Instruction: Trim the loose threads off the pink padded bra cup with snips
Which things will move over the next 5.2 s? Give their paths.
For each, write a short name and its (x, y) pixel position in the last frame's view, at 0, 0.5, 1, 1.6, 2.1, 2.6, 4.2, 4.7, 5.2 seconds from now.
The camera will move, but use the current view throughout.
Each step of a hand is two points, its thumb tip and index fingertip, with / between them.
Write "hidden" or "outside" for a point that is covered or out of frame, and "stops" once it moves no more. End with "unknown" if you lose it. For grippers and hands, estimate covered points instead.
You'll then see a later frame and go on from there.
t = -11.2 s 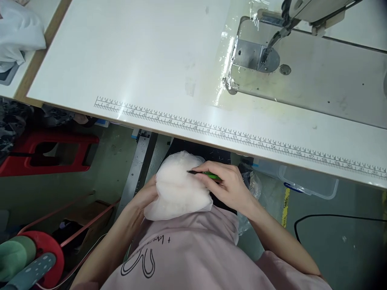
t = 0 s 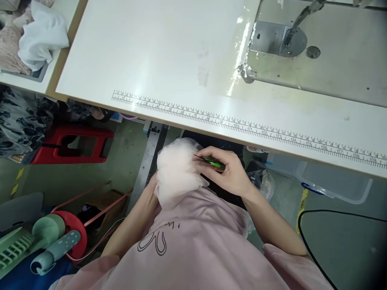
pink padded bra cup: (178, 170) (180, 170) (180, 171) (181, 173) (183, 173) (183, 174) (183, 176) (184, 177) (186, 175)
green and black thread snips: (212, 163) (213, 167) (206, 169) (212, 167) (204, 181) (200, 182) (198, 185) (198, 184) (216, 178)
right hand: (196, 165)/(194, 162) (204, 168)/(202, 164) (200, 167)/(186, 166) (195, 176)/(192, 163) (202, 183)/(198, 173) (200, 184)/(195, 175) (198, 183)/(191, 178) (199, 182)/(196, 177) (197, 180)/(194, 174)

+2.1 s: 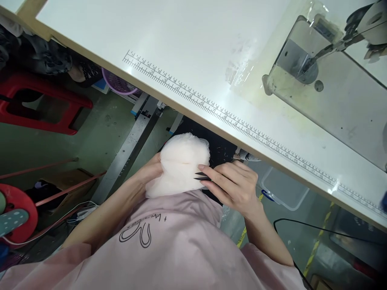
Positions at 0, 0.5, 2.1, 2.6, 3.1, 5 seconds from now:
green and black thread snips: (205, 176) (200, 177) (198, 179) (199, 179) (217, 175) (215, 156)
right hand: (203, 178)/(201, 167) (199, 178)/(197, 169) (197, 177)/(195, 171) (199, 177)/(199, 171) (198, 174)/(197, 168) (199, 159)/(200, 161)

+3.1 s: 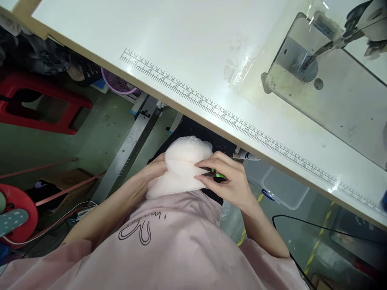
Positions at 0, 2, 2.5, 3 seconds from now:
green and black thread snips: (216, 174) (214, 155) (215, 157) (214, 161)
right hand: (196, 173)/(195, 167) (198, 158)/(199, 160) (200, 153)/(198, 158) (200, 157)/(199, 160)

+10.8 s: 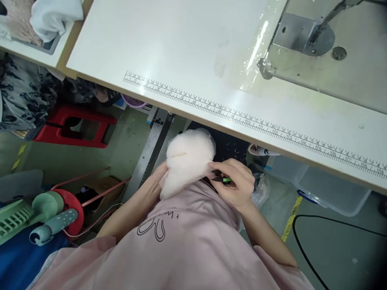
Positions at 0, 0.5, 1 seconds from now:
green and black thread snips: (223, 179) (231, 178) (212, 172)
left hand: (182, 159)/(184, 157) (190, 166)/(189, 155) (191, 164)/(192, 154)
right hand: (211, 170)/(207, 165) (218, 172)/(214, 177) (209, 172)/(208, 162)

